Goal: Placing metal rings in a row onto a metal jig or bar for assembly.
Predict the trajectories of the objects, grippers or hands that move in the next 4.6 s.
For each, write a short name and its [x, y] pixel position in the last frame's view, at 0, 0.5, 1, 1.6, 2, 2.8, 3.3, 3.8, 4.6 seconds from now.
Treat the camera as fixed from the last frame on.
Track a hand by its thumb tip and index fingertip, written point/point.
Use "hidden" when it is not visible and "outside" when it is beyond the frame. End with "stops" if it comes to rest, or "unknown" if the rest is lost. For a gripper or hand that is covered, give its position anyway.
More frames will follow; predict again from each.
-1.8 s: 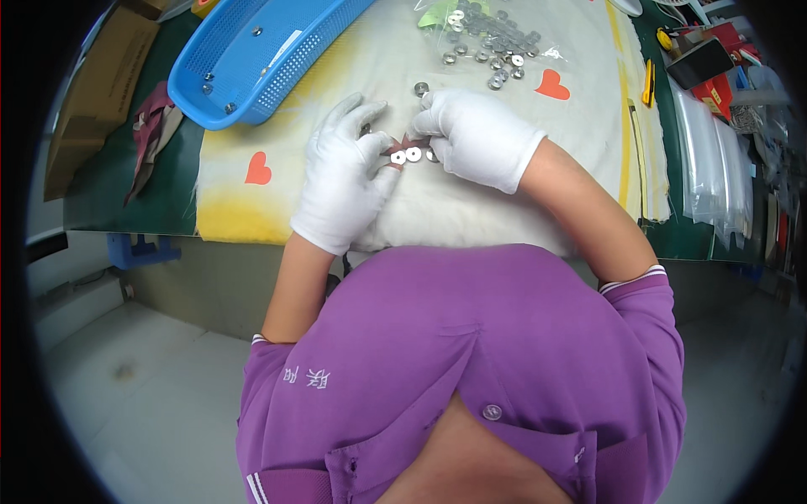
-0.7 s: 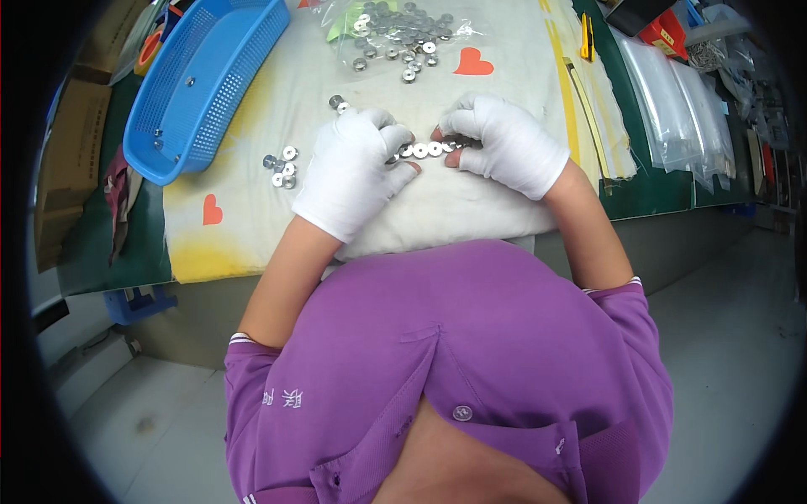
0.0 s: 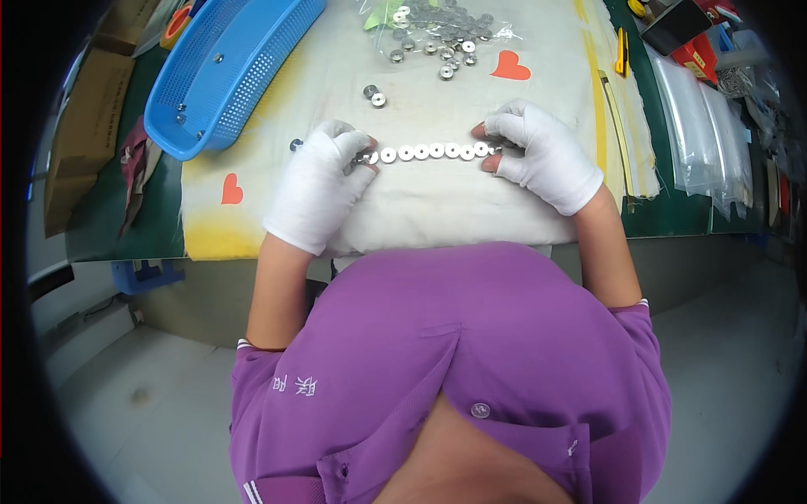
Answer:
metal bar with yellow strip: [618, 131] [618, 131] [629, 125] [438, 212] [437, 191] [429, 138] [431, 134] stops
left hand: [369, 171]/[367, 148] [362, 173]/[365, 150] [316, 170]/[317, 146] [375, 225]/[385, 193] [352, 211]/[350, 191] [341, 153]/[339, 142] [335, 151]/[336, 139] [339, 153]/[341, 142] [336, 158]/[336, 144]
right hand: [489, 167]/[479, 134] [575, 143]/[583, 108] [642, 158]/[646, 147] [506, 222]/[492, 197] [514, 204]/[517, 181] [515, 152]/[512, 135] [512, 148]/[508, 132] [484, 149]/[482, 132] [499, 154]/[497, 131]

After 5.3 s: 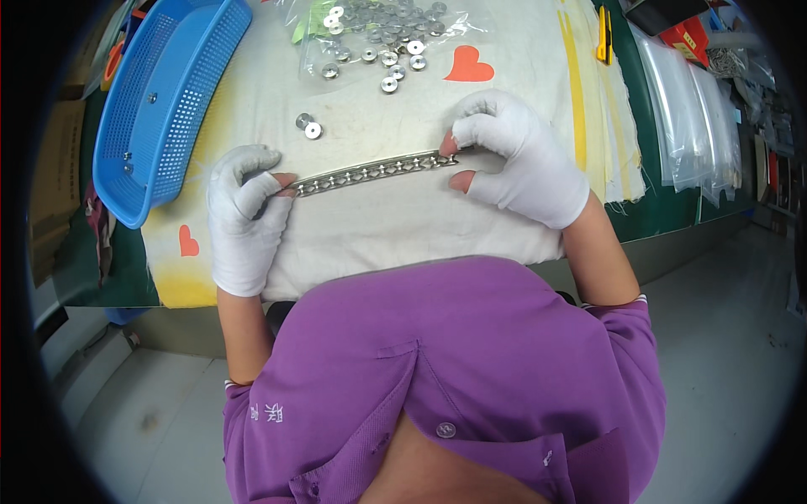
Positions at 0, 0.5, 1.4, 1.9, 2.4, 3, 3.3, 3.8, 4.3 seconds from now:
metal bar with yellow strip: [382, 161] [381, 162] [380, 161] [381, 159] [381, 160] [375, 162] [377, 161] [371, 160] [356, 158]
bunch of silver metal rings: [378, 170] [378, 171] [378, 169] [379, 168] [378, 168] [377, 169] [379, 168] [372, 167] [359, 170]
left hand: [284, 193]/[280, 184] [279, 195]/[279, 182] [282, 194]/[279, 186] [282, 197]/[279, 186] [282, 196]/[278, 185] [296, 187]/[285, 181] [294, 185]/[286, 182] [284, 183]/[279, 176] [265, 188]/[256, 172]
right hand: [457, 175]/[455, 154] [443, 166]/[454, 157] [442, 170]/[445, 146] [460, 170]/[464, 150] [480, 155]/[471, 138] [479, 151]/[478, 139] [480, 151]/[478, 140] [477, 156]/[472, 141] [463, 162]/[464, 141]

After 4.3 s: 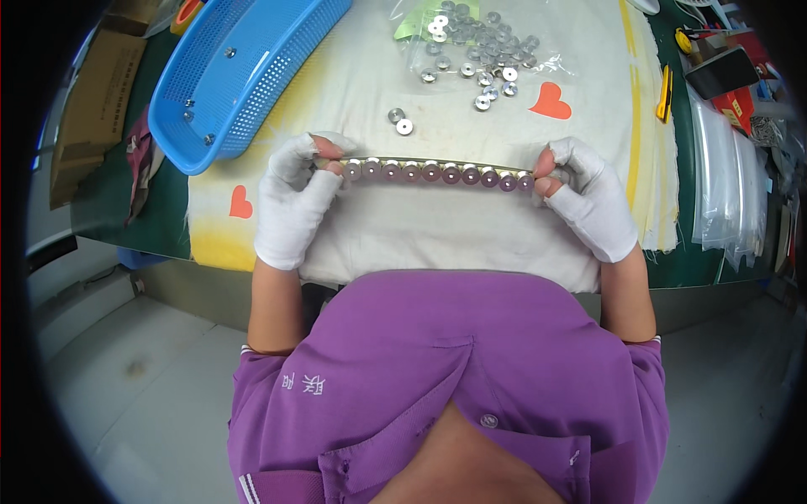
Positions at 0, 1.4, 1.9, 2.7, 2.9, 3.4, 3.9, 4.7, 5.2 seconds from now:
metal bar with yellow strip: [438, 163] [440, 154] [440, 157] [440, 162] [440, 162] [440, 160] [433, 146] [307, 32] [657, 117]
bunch of silver metal rings: [438, 174] [437, 158] [440, 154] [440, 151] [440, 150] [441, 150] [433, 135] [212, 78] [212, 78]
left hand: [338, 169]/[335, 151] [334, 156]/[334, 140] [337, 154]/[337, 139] [334, 152]/[336, 146] [334, 153]/[337, 148] [333, 155]/[337, 147] [322, 136]/[324, 126] [257, 21]/[266, 13] [298, 147]/[290, 109]
right hand: [531, 188]/[536, 170] [525, 181]/[534, 155] [526, 180]/[536, 157] [530, 178]/[541, 160] [530, 177]/[541, 160] [528, 176]/[536, 159] [539, 146]/[536, 140] [359, 37]/outside [713, 213]/[725, 154]

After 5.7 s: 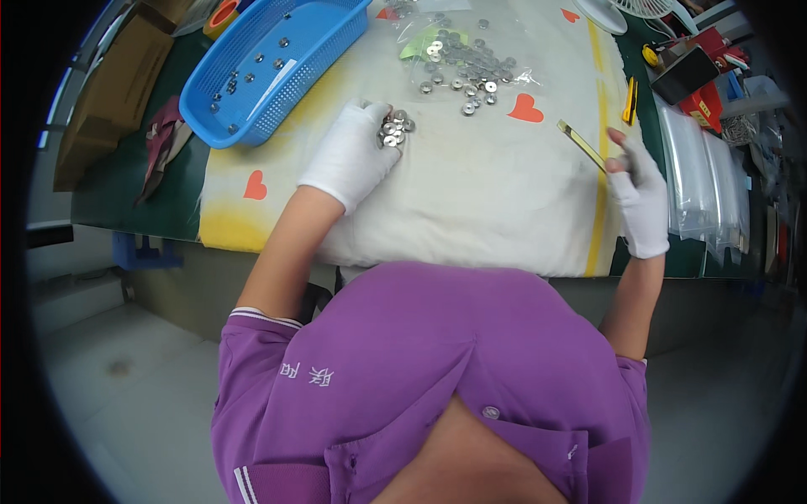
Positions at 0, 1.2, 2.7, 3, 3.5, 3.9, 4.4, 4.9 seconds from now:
bunch of silver metal rings: [395, 129] [439, 148] [457, 151] [460, 152] [445, 152] [392, 159] [409, 140] [422, 151]
left hand: [386, 146]/[384, 112] [433, 158]/[435, 141] [422, 157]/[430, 134] [431, 159]/[429, 146] [393, 164]/[393, 141] [394, 165]/[384, 151] [396, 145]/[390, 139] [403, 158]/[403, 139]
right hand: [610, 165]/[615, 136] [472, 142]/[471, 130] [486, 152]/[481, 134] [477, 169]/[472, 141] [457, 168]/[458, 145] [416, 158]/[406, 144] [430, 135]/[418, 128] [438, 156]/[432, 144]

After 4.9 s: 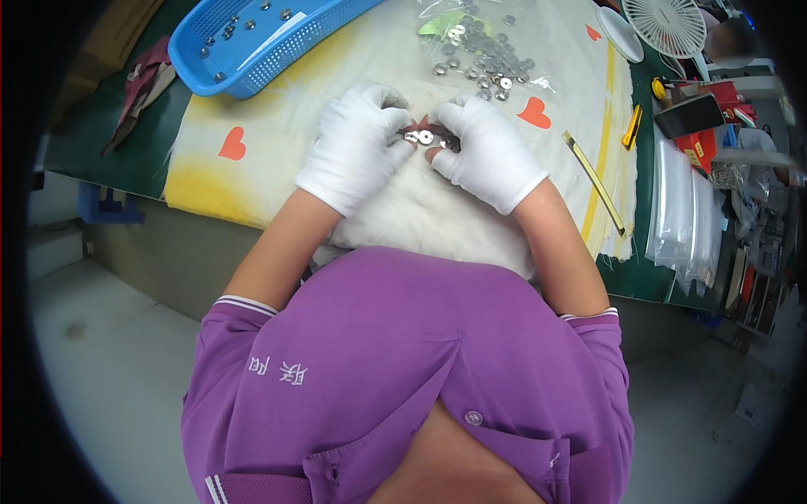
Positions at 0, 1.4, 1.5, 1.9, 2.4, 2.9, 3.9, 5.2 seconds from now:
metal bar with yellow strip: [596, 181] [596, 181] [596, 181] [596, 181] [596, 181] [596, 181] [596, 181] [444, 145]
bunch of silver metal rings: [424, 137] [396, 136] [409, 140] [427, 142] [438, 143] [447, 144] [445, 144] [441, 140]
left hand: [398, 140]/[403, 120] [363, 134]/[362, 124] [361, 133]/[361, 124] [359, 127]/[365, 116] [375, 145]/[379, 123] [372, 145]/[380, 124] [365, 140]/[370, 117] [378, 143]/[386, 116]
right hand: [436, 145]/[432, 130] [424, 128]/[423, 100] [437, 118]/[436, 90] [507, 102]/[501, 85] [500, 160]/[499, 143] [496, 166]/[490, 139] [507, 173]/[503, 151] [483, 175]/[491, 151]

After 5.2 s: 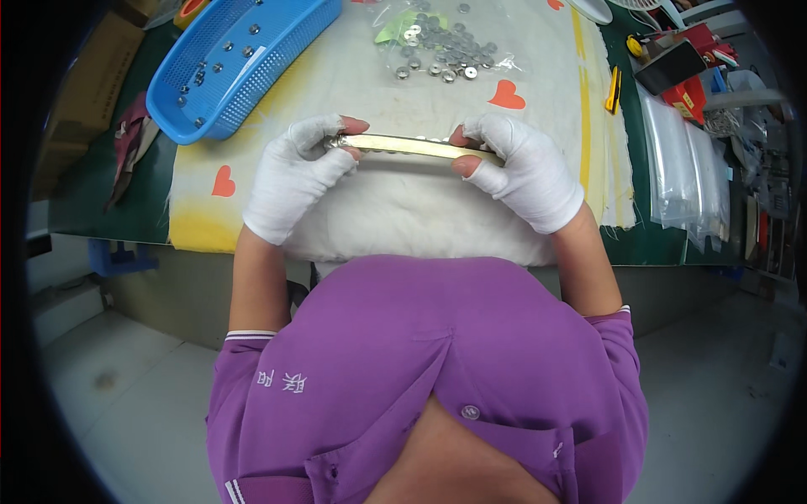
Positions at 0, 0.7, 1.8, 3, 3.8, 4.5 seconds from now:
metal bar with yellow strip: [410, 146] [419, 143] [424, 126] [410, 120] [419, 125] [425, 123]
bunch of silver metal rings: [401, 137] [401, 137] [429, 127] [401, 117] [419, 115] [431, 116]
left hand: [353, 156]/[357, 128] [334, 156]/[338, 137] [328, 141]/[330, 132] [338, 136]/[340, 129] [330, 138]/[335, 129] [327, 143]/[332, 134]
right hand: [461, 167]/[465, 142] [499, 161]/[493, 143] [498, 150]/[490, 136] [442, 149]/[433, 132] [511, 145]/[510, 140] [504, 147]/[500, 137]

